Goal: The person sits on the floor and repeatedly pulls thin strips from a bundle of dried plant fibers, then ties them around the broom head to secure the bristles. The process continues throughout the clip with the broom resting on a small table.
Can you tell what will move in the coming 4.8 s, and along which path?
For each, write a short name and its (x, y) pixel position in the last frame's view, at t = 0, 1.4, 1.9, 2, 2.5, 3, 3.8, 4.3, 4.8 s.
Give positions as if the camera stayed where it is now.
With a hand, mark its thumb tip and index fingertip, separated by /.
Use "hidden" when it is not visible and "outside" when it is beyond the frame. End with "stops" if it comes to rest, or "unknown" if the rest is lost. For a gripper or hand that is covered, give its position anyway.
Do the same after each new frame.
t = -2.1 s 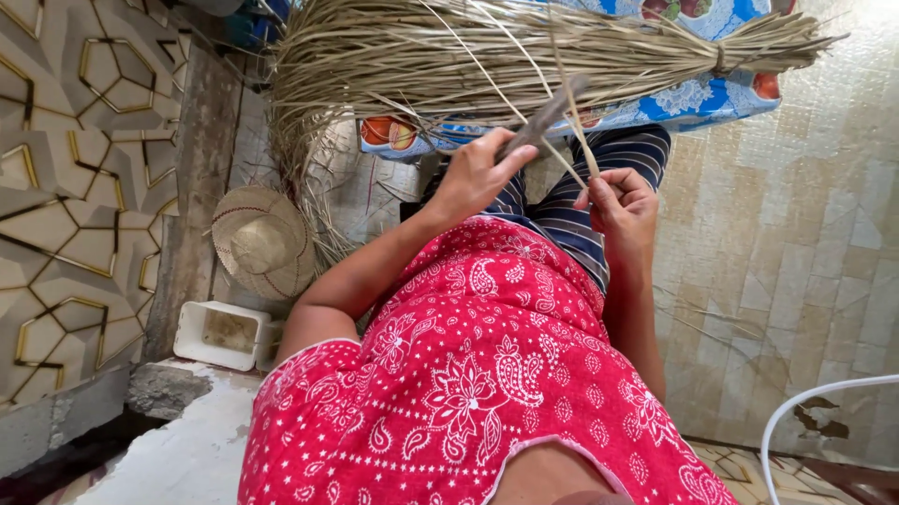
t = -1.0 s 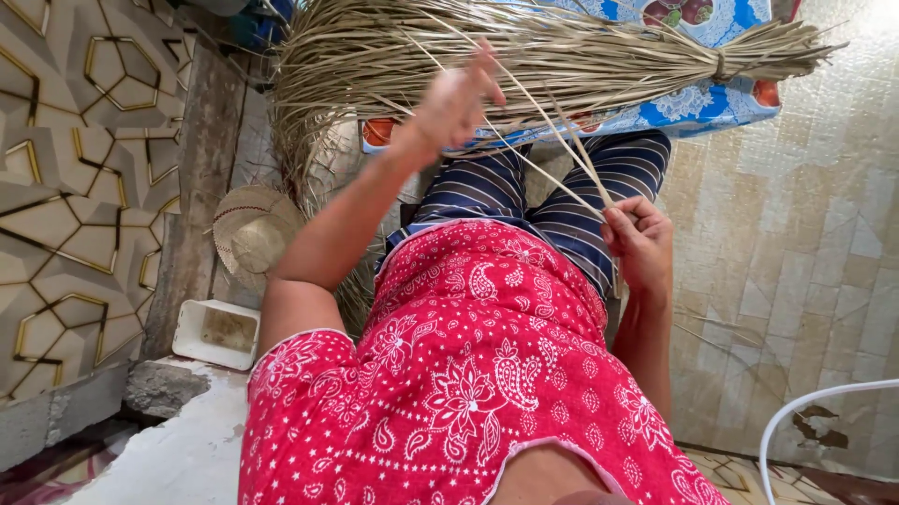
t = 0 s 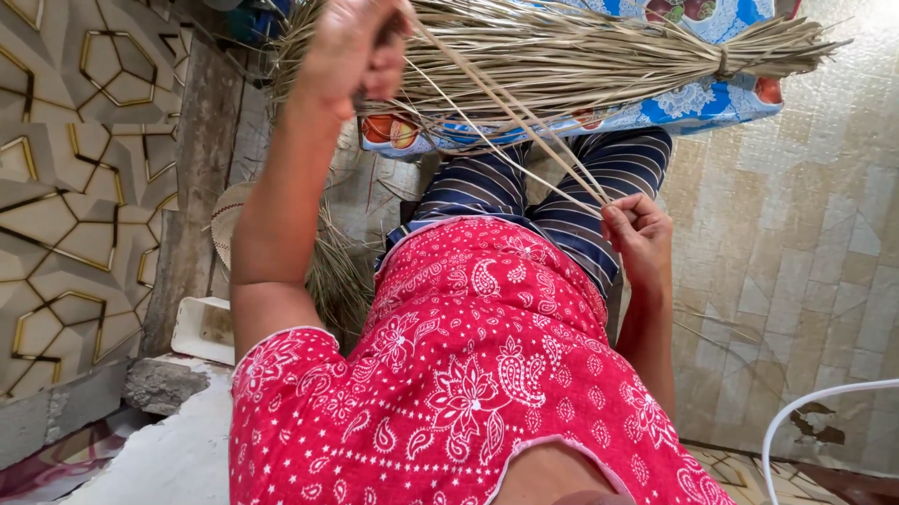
metal knife: (382, 36) (579, 180) (459, 101) (438, 34) (577, 166) (567, 138) (471, 168) (598, 199) (583, 211)
few thin dried fiber strips: (528, 126) (531, 152) (536, 148) (533, 142) (549, 144) (554, 156) (619, 152) (517, 162) (502, 175)
left hand: outside/(410, 35) (573, 196)/(550, 208) (485, 81)/(474, 125) (437, 35)/(437, 79) (583, 180)/(547, 188) (563, 138)/(542, 168) (463, 190)/(447, 181) (586, 217)/(591, 208) (564, 220)/(553, 226)
right hand: (605, 207)/(606, 210) (566, 202)/(566, 200) (612, 227)/(612, 230) (620, 229)/(619, 232) (585, 198)/(586, 198) (598, 213)/(598, 211) (647, 192)/(651, 194) (575, 212)/(572, 210) (564, 228)/(564, 219)

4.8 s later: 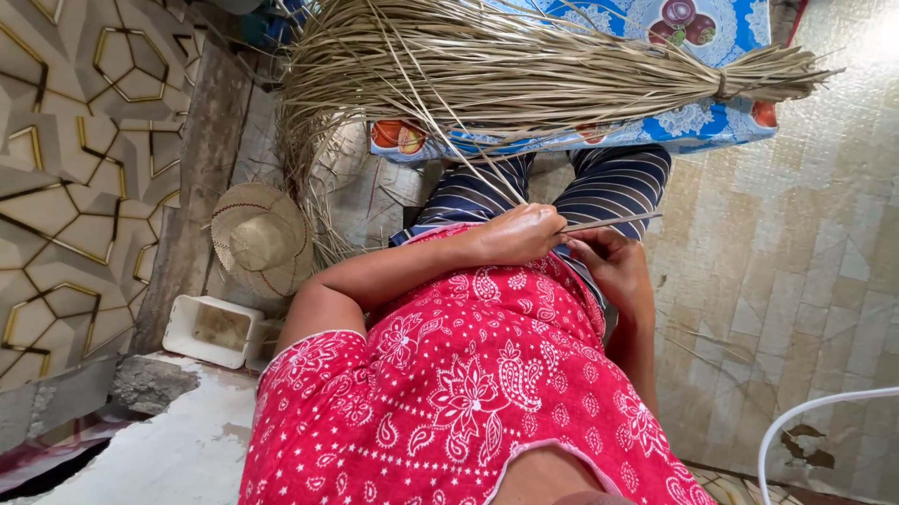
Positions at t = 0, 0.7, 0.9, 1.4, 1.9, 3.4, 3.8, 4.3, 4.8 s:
metal knife: (584, 226) (591, 250) (600, 276) (584, 261) hidden (593, 179) (583, 172) (434, 51) (585, 181)
few thin dried fiber strips: (506, 188) (532, 183) (547, 183) (553, 163) (619, 165) (579, 157) (573, 158) (584, 146) (561, 156)
left hand: (565, 234)/(554, 240) (560, 238)/(563, 236) (575, 244)/(581, 242) (575, 220)/(582, 218) outside (586, 188)/(572, 207) (580, 178)/(577, 204) (435, 22)/(465, 57) (577, 190)/(569, 212)
right hand: (565, 242)/(566, 233) (583, 240)/(561, 253) (591, 241)/(572, 251) (587, 264)/(585, 262) (610, 202)/(604, 200) (588, 197)/(579, 203) (584, 207)/(580, 213) (606, 219)/(597, 222) (571, 196)/(567, 206)

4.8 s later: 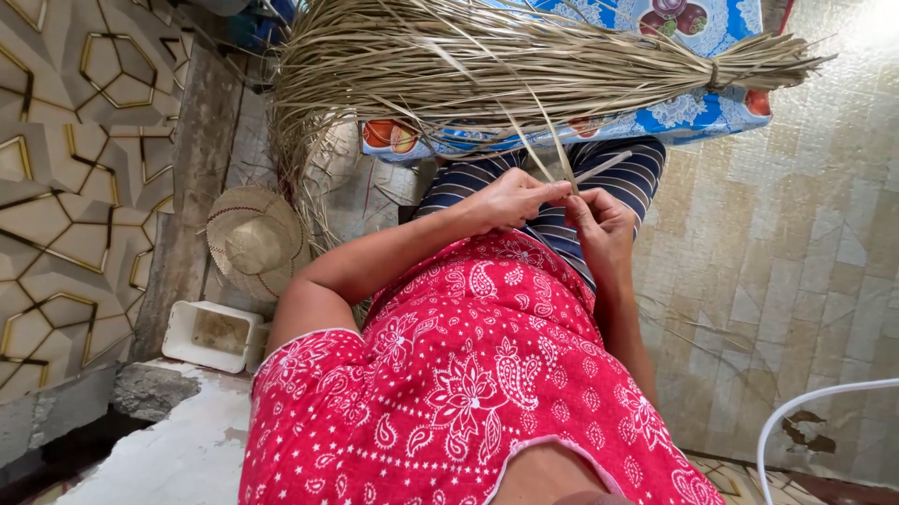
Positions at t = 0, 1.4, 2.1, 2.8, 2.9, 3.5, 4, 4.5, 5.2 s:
metal knife: (579, 178) (510, 172) (562, 183) (456, 107) (520, 159) (530, 151) (439, 99) (567, 190) (539, 136)
few thin dried fiber strips: (553, 154) (574, 155) (548, 162) (567, 155) (567, 164) (544, 167) (563, 159) (530, 163) (530, 171)
left hand: (571, 188)/(564, 210) (512, 181)/(487, 191) (560, 184)/(540, 221) (473, 72)/(487, 136) (543, 155)/(518, 185) (536, 146)/(525, 184) (452, 61)/(465, 130) (565, 196)/(544, 220) (524, 143)/(516, 175)
right hand: (565, 194)/(561, 204) (577, 192)/(569, 203) (558, 200)/(551, 213) (588, 207)/(579, 215) (576, 204)/(570, 212) (566, 212)/(560, 221) (585, 207)/(575, 215) (555, 204)/(550, 219) (566, 226)/(562, 237)

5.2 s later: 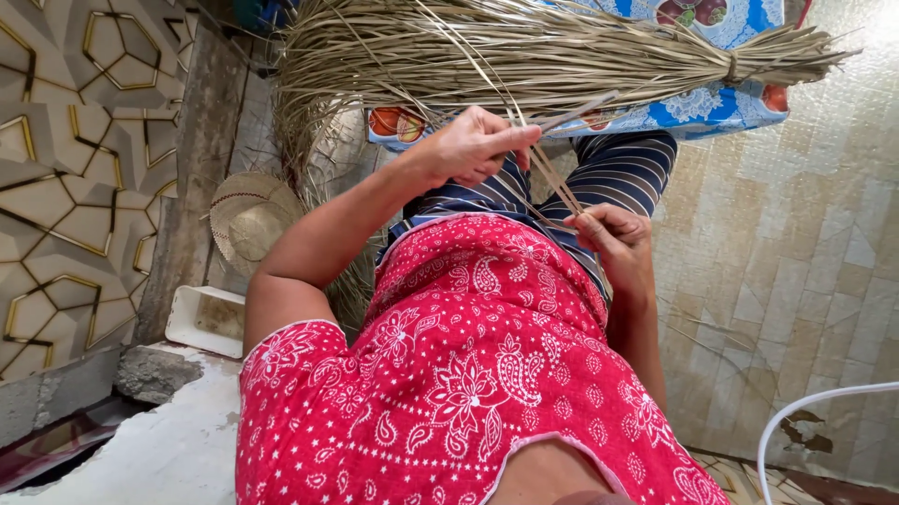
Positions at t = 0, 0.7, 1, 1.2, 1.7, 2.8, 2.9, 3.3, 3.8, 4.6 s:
metal knife: (551, 123) (394, 34) (511, 117) (575, 169) (588, 178) (477, 175) (513, 178) (576, 139) (575, 137) (585, 176)
few thin dried fiber strips: (539, 160) (528, 134) (577, 147) (555, 147) (557, 156) (640, 151) (628, 150) (585, 150) (561, 146) (582, 144)
left hand: (535, 130)/(525, 164) outside/(440, 47) (529, 109)/(509, 144) (581, 178)/(543, 198) (583, 184)/(561, 211) (470, 212)/(460, 209) (510, 213)/(509, 216) (588, 176)/(590, 173) (588, 173)/(584, 180) (565, 190)/(583, 174)
right hand: (574, 217)/(570, 228) (608, 237)/(603, 245) (602, 197)/(594, 205) (578, 193)/(573, 201) (585, 213)/(579, 224) (650, 190)/(641, 192) (636, 183)/(626, 187) (599, 195)/(591, 196) (577, 205)/(570, 216) (594, 188)/(585, 196)

